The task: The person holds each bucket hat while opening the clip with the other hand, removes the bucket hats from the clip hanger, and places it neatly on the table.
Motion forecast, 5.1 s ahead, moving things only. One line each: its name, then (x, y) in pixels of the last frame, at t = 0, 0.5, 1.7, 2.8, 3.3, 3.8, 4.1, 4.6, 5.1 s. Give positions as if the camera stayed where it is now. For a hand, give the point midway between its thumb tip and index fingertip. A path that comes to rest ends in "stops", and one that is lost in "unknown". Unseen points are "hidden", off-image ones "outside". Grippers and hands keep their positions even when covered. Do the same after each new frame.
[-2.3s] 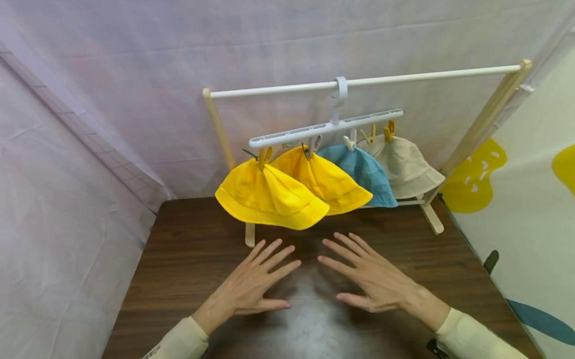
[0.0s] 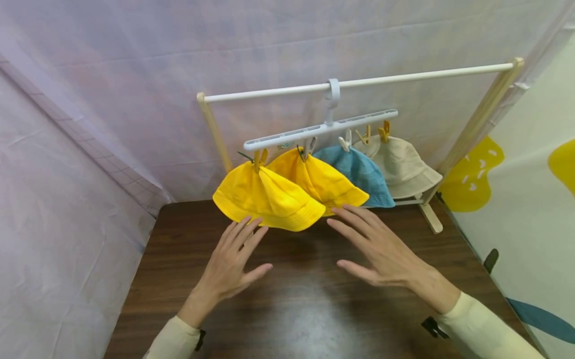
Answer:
left hand: (278, 243) (268, 235) (259, 225) (245, 206) (238, 198) (238, 192) (238, 188) (235, 183) (237, 183)
right hand: (341, 239) (334, 232) (321, 212) (303, 197) (296, 190) (290, 181) (288, 178) stops

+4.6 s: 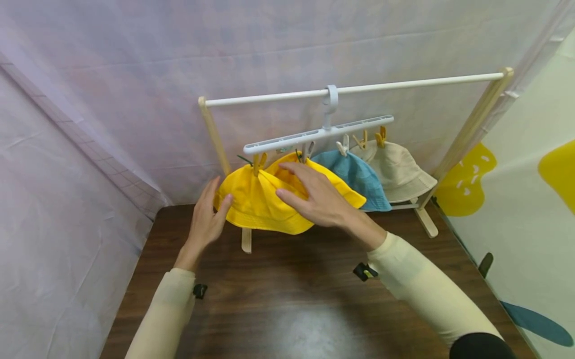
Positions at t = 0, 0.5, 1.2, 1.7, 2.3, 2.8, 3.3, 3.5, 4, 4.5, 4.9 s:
yellow bucket hat: (261, 202) (263, 203) (265, 207) (265, 209) (265, 210) stops
left hand: (234, 186) (235, 186) (238, 195) (237, 199) (237, 202) (237, 203) (237, 205) (238, 206) stops
right hand: (286, 177) (287, 177) (286, 177) (286, 176) (283, 174) (282, 173) (278, 172) (277, 172) stops

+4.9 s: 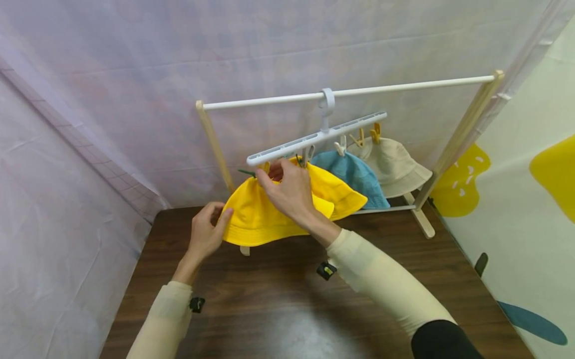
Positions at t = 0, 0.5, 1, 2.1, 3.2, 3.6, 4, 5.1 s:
yellow bucket hat: (262, 214) (261, 215) (261, 216) (255, 221) (253, 225) (247, 236) (238, 232) (220, 234)
left hand: (240, 210) (238, 210) (236, 210) (229, 215) (227, 218) (224, 223) (216, 223) (194, 226)

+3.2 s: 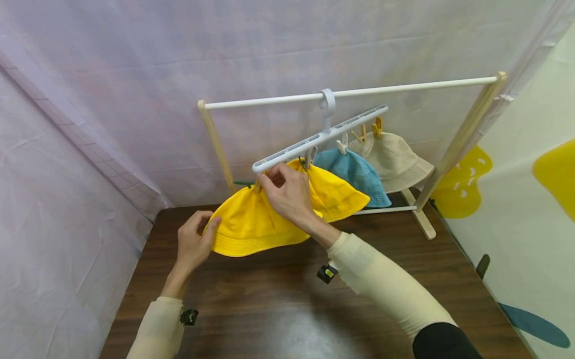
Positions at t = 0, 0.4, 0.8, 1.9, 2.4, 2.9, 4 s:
yellow bucket hat: (254, 223) (249, 235) (240, 231) (222, 233) (213, 235) (199, 232) (181, 237)
left hand: (229, 217) (226, 222) (218, 222) (196, 226) (186, 227) (169, 228) (154, 234)

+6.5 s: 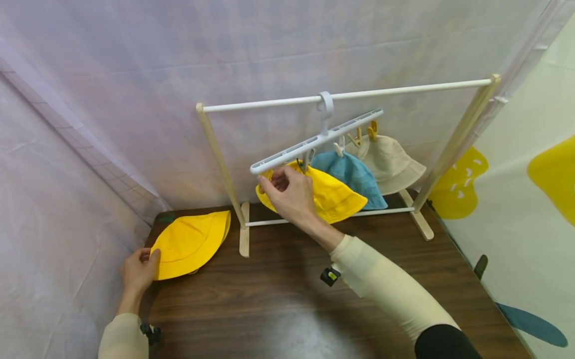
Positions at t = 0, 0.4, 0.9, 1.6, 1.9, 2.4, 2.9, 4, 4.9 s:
left hand: (165, 249) (166, 251) (167, 250) (172, 245) (172, 246) (172, 247) (171, 249) (177, 243) (187, 239)
right hand: (274, 181) (274, 181) (274, 181) (274, 181) (272, 180) (269, 177) (267, 170) (279, 180) (308, 182)

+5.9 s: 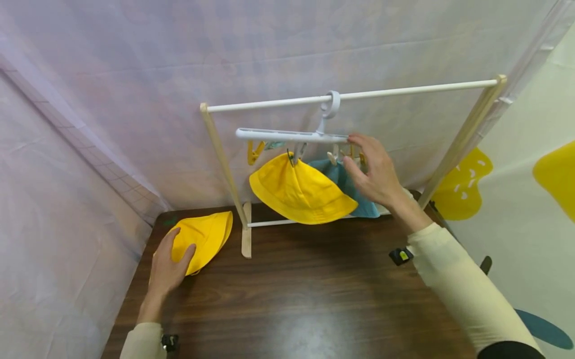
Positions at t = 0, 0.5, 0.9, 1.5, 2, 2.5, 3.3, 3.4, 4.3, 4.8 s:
left hand: (198, 235) (214, 231) (234, 231) (255, 230) (270, 224) (284, 216) (298, 195) (299, 193) (301, 173) (302, 178)

